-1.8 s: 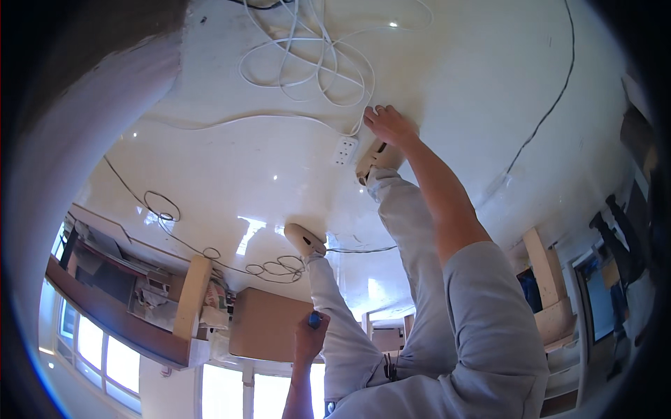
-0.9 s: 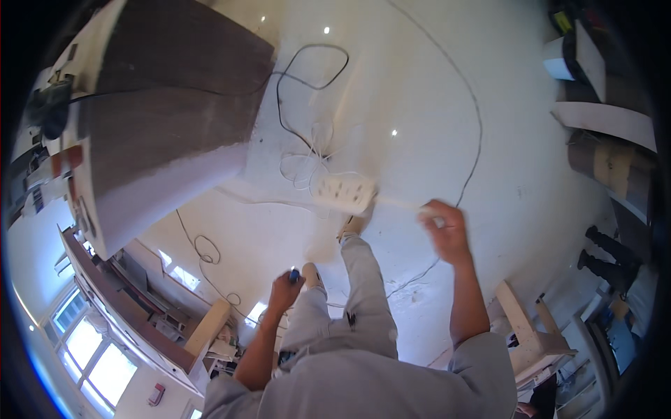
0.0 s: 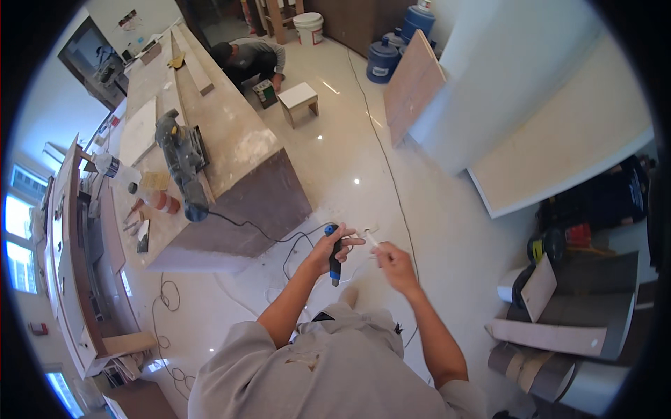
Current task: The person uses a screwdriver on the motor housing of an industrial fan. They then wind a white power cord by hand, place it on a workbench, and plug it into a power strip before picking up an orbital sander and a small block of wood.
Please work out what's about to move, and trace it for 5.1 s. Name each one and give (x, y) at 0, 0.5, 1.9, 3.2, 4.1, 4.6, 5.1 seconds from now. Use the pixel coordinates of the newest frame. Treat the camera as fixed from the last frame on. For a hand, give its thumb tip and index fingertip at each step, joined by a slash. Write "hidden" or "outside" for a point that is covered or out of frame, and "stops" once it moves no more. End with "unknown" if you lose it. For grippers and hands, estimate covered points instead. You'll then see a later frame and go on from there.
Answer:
white power strip: (369, 238) (333, 156) (255, 128) (227, 140) stops
blue and black hand tool: (333, 255) (321, 189) (284, 223) (315, 111) (333, 148) (508, 364) (334, 152)
black power cord with plug: (288, 241) (288, 241) (290, 235) (290, 290) (234, 307) (321, 309) (314, 277)
left hand: (343, 228)/(352, 235) (332, 172)/(326, 169) (279, 214)/(280, 220) (286, 110)/(288, 119) (288, 146)/(287, 162) (529, 394)/(513, 404) (312, 152)/(313, 154)
right hand: (376, 251)/(374, 255) (353, 179)/(345, 182) (265, 118)/(260, 127) (257, 115)/(239, 146) (299, 153)/(252, 185) (305, 193)/(315, 187) (277, 156)/(291, 184)

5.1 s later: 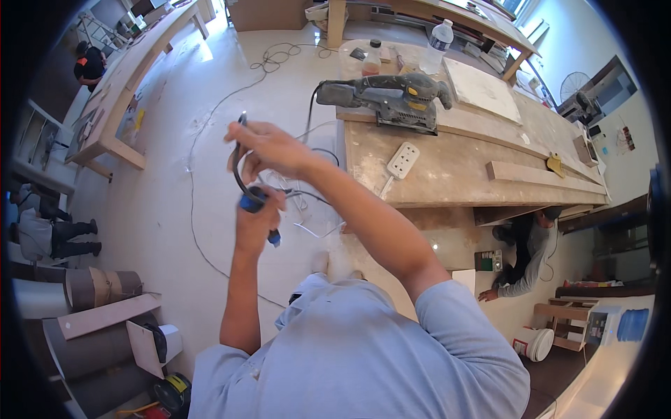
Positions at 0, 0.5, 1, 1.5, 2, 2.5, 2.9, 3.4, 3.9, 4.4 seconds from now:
blue and black hand tool: (261, 215) (150, 210) (175, 240) (273, 223) (280, 243) (283, 249) (292, 246) (284, 252) (283, 251) (290, 250)
black power cord with plug: (238, 168) (227, 181) (286, 176) (392, 164) (381, 151) (362, 157) (349, 162) (376, 143) (372, 148) (347, 160)
left hand: (275, 196)/(273, 196) (103, 152)/(118, 159) (133, 202)/(147, 204) (266, 190)/(270, 195) (283, 215)/(284, 218) (290, 229)/(291, 231) (301, 222)/(303, 225) (291, 229)/(290, 230) (290, 228)/(289, 231) (298, 228)/(299, 232)
right hand: (235, 132)/(233, 146) (300, 214)/(300, 208) (375, 171)/(382, 172) (431, 160)/(429, 163) (416, 148)/(417, 151) (414, 145)/(415, 143) (412, 145)/(417, 143) (410, 146)/(419, 146) (411, 150)/(420, 150) (408, 155)/(416, 153)

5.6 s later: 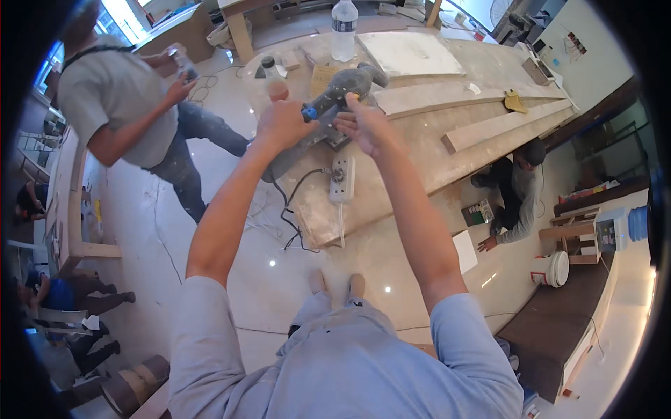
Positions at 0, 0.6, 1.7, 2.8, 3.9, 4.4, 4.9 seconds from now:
white power strip: (342, 179) (342, 179) (302, 173) (272, 185) (301, 182) (256, 221) (235, 279)
blue and black hand tool: (309, 113) (272, 219) (287, 209) (212, 293) (292, 201) (248, 254) (234, 313)
gray orbital sander: (330, 110) (358, 109) (438, 199) (511, 358) (475, 283) (447, 180) (386, 153)
black power cord with plug: (302, 180) (296, 204) (298, 218) (343, 254) (319, 251) (292, 262) (285, 290)
left hand: (315, 124)/(299, 115) (289, 208)/(277, 204) (301, 211)/(288, 204) (223, 277)/(219, 283) (301, 204)/(293, 194) (261, 250)/(254, 240) (243, 303)/(237, 297)
right hand: (349, 95)/(345, 104) (387, 88)/(377, 91) (477, 221)/(456, 219) (526, 352)/(521, 352) (469, 281)/(475, 280) (427, 219)/(436, 201) (391, 175)/(383, 167)

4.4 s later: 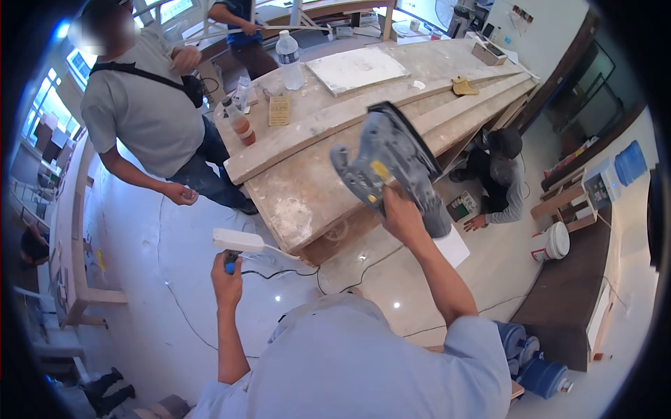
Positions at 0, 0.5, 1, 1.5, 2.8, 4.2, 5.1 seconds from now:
white power strip: (238, 241) (225, 293) (243, 292) (253, 281) (277, 195) stops
blue and black hand tool: (230, 265) (223, 320) (238, 317) (247, 307) (165, 240) (281, 246) (317, 273)
gray orbital sander: (390, 168) (337, 159) (325, 141) (321, 135) stops
black power cord with plug: (275, 274) (272, 300) (283, 295) (290, 290) (220, 246) (278, 220) (278, 220)
left hand: (240, 260)/(234, 253) (231, 310)/(225, 306) (247, 309)/(241, 306) (257, 298)/(249, 294) (185, 218)/(181, 215) (269, 225)/(279, 226) (290, 276)/(296, 279)
right hand: (385, 209)/(389, 191) (349, 180)/(340, 174) (337, 158)/(328, 152) (338, 150)/(329, 144) (292, 203)/(287, 179) (288, 256)/(291, 227) (324, 264)/(316, 262)

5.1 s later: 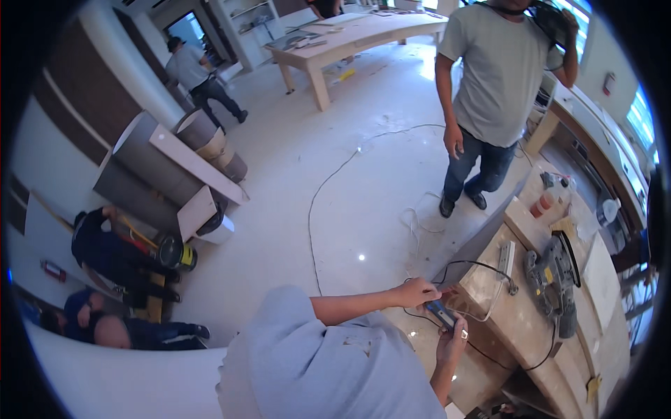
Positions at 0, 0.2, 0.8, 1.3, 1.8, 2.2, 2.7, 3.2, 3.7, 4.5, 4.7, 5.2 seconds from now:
blue and black hand tool: (443, 316) (432, 330) (431, 349) (430, 362) (410, 328) (416, 324) (405, 299) (418, 243) (381, 260) (434, 352) (426, 381) (426, 401)
black-framed eyeglasses: hidden hidden hidden hidden (342, 311) (341, 309) (341, 292) (406, 247) (404, 247) (478, 291) (499, 253) (457, 309)
black smartphone: hidden hidden hidden hidden hidden hidden hidden (352, 257) (352, 242) (428, 330) (429, 359) (436, 379)
left hand: (436, 292)/(432, 297) (368, 303)/(366, 302) (356, 319)/(358, 318) (362, 317)/(349, 313) (336, 309)/(320, 305) (333, 309)/(323, 306) (334, 294)/(324, 292) (381, 261)/(377, 269) (378, 254)/(377, 259) (459, 279)/(456, 273) (483, 255)/(478, 252) (448, 288)/(437, 287)
right hand: (456, 322)/(452, 313) (463, 318)/(449, 331) (428, 366)/(429, 366) (407, 339)/(406, 338) (373, 329)/(374, 329) (378, 330)/(381, 328) (367, 315)/(369, 313) (371, 251)/(374, 249) (370, 225)/(370, 244) (452, 335)/(442, 344) (452, 368)/(439, 374) (456, 395)/(439, 399)

